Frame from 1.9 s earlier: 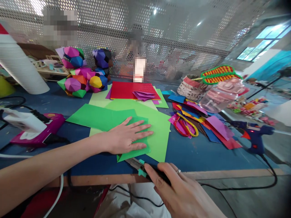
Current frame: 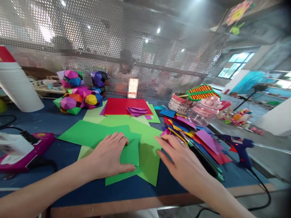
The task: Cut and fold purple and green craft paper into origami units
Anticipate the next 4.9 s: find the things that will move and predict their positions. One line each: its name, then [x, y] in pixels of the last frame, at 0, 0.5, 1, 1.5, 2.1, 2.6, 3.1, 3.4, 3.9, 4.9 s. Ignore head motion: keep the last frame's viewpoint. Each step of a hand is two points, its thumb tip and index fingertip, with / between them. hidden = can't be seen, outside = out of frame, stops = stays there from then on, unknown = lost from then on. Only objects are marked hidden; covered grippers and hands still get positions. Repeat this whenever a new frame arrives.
small folded green paper piece: [130, 150] [129, 141] [138, 109] [138, 107] stops
green paper sheet with diagonal crease: [121, 162] [121, 162] [121, 162] [122, 156] [126, 137] [130, 149] [129, 156] [126, 152] [127, 152] [123, 150]
left hand: [135, 167]/[127, 147] [123, 133]/[122, 134] [116, 125]/[116, 125] [119, 135]/[116, 125] [117, 125]/[118, 122] [126, 159]/[134, 155] [127, 165]/[129, 169] [125, 159]/[125, 162] [124, 155]/[123, 160] [124, 165]/[135, 163]
right hand: [162, 149]/[156, 137] [136, 129]/[140, 135] [149, 118]/[149, 112] [124, 189]/[117, 147] [141, 149]/[128, 144] [146, 160]/[139, 157] [145, 168]/[151, 176] [143, 165]/[146, 169] [143, 160]/[151, 171] [142, 157]/[149, 166]

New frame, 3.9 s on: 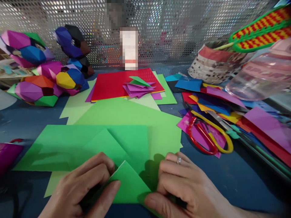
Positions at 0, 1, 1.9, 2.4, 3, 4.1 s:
green paper sheet with diagonal crease: [119, 170] [114, 163] [120, 164] [123, 163] [123, 162] [118, 163]
left hand: [112, 179]/[112, 186] [113, 196]/[134, 184] [124, 203]/[138, 185] [121, 194]/[139, 185] [122, 197]/[139, 185] [117, 201]/[135, 185]
right hand: [147, 197]/[164, 204] [146, 178]/[160, 187] [149, 183]/[164, 181] [152, 204]/[167, 186] [158, 195]/[167, 187] [149, 211]/[139, 197]

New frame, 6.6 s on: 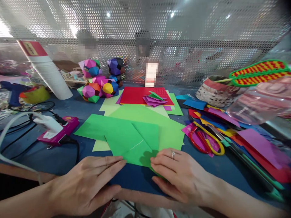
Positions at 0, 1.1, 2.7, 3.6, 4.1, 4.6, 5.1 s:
green paper sheet with diagonal crease: [131, 147] hidden [134, 152] [137, 151] [133, 153] [125, 155] [138, 151]
red and yellow scissors: [205, 137] [205, 137] [164, 147] [178, 140] [148, 144] [128, 148] [181, 141]
magenta paper with glue spots: [199, 137] [199, 137] [143, 131] [145, 131] [145, 131] [143, 127] [146, 128]
plain purple paper square: [263, 148] [263, 148] [276, 182] [228, 175] stops
right hand: [154, 177]/[150, 171] [198, 175]/[185, 160] [156, 142]/[162, 140] [170, 140]/[171, 134] [141, 140]/[149, 142] [127, 144]/[127, 139] [174, 139]/[176, 134]

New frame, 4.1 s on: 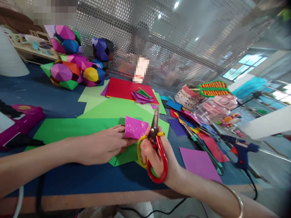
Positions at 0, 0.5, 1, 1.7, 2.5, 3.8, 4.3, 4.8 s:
green paper sheet with diagonal crease: [125, 153] [116, 155] [130, 149] stops
red and yellow scissors: [153, 145] [131, 151] [177, 140] [181, 134] stops
magenta paper with glue spots: [136, 128] [136, 125] [139, 125] [135, 120] [132, 115] [179, 131] stops
left hand: [127, 146]/[141, 146] [113, 145]/[140, 141] [110, 145]/[142, 134] [116, 143]/[142, 134] [119, 144]/[142, 135] [120, 145]/[140, 136] stops
right hand: [140, 139]/[146, 141] [124, 144]/[121, 138] [166, 137]/[167, 132] [149, 137]/[147, 126] [130, 124]/[139, 112] [191, 128]/[190, 122] [199, 137]/[198, 128] [199, 179]/[191, 151]

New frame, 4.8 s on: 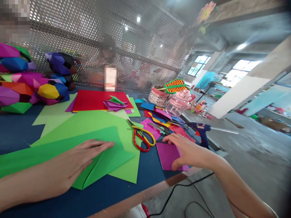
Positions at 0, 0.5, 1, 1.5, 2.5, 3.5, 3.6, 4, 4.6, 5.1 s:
green paper sheet with diagonal crease: [102, 162] [103, 162] [103, 162] [99, 163] [95, 134] [99, 138] [101, 136] [104, 138] [104, 139] [102, 142]
plain purple paper square: [170, 156] [173, 108] [162, 113] [165, 114] stops
left hand: [91, 161]/[111, 146] [89, 163]/[110, 146] [90, 162]/[111, 144] [91, 159]/[107, 139] [98, 135]/[98, 145] [98, 146]/[101, 146] [98, 146]/[105, 145] [99, 152]/[108, 149] [104, 147]/[101, 156] [104, 154]/[103, 158]
right hand: [173, 168]/[164, 144] [180, 109]/[175, 108] [164, 114]/[163, 113] [110, 178]/[104, 155] [117, 147]/[105, 139] [118, 142]/[116, 143] [118, 138]/[121, 140] [116, 136]/[122, 139] [114, 137]/[124, 140] [113, 139]/[123, 133]

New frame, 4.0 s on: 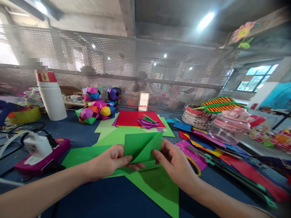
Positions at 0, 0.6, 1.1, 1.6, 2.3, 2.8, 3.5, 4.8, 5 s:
green paper sheet with diagonal crease: [142, 149] [142, 150] [140, 152] [140, 153] [142, 155] [138, 151] [140, 149] [140, 156] [140, 157]
left hand: [141, 158]/[146, 161] [143, 156]/[138, 168] [143, 164]/[140, 170] [143, 164]/[139, 170] [141, 165]/[134, 168] [145, 161]/[137, 170] [142, 158]/[139, 163] [147, 173]/[135, 191] [145, 173]/[134, 191]
right hand: [152, 150]/[158, 155] [151, 150]/[160, 157] [150, 152]/[159, 149] [149, 155]/[162, 161] [158, 153]/[165, 167] [144, 164]/[151, 171] [146, 163]/[157, 172] [149, 183]/[148, 186] [151, 184]/[147, 184]

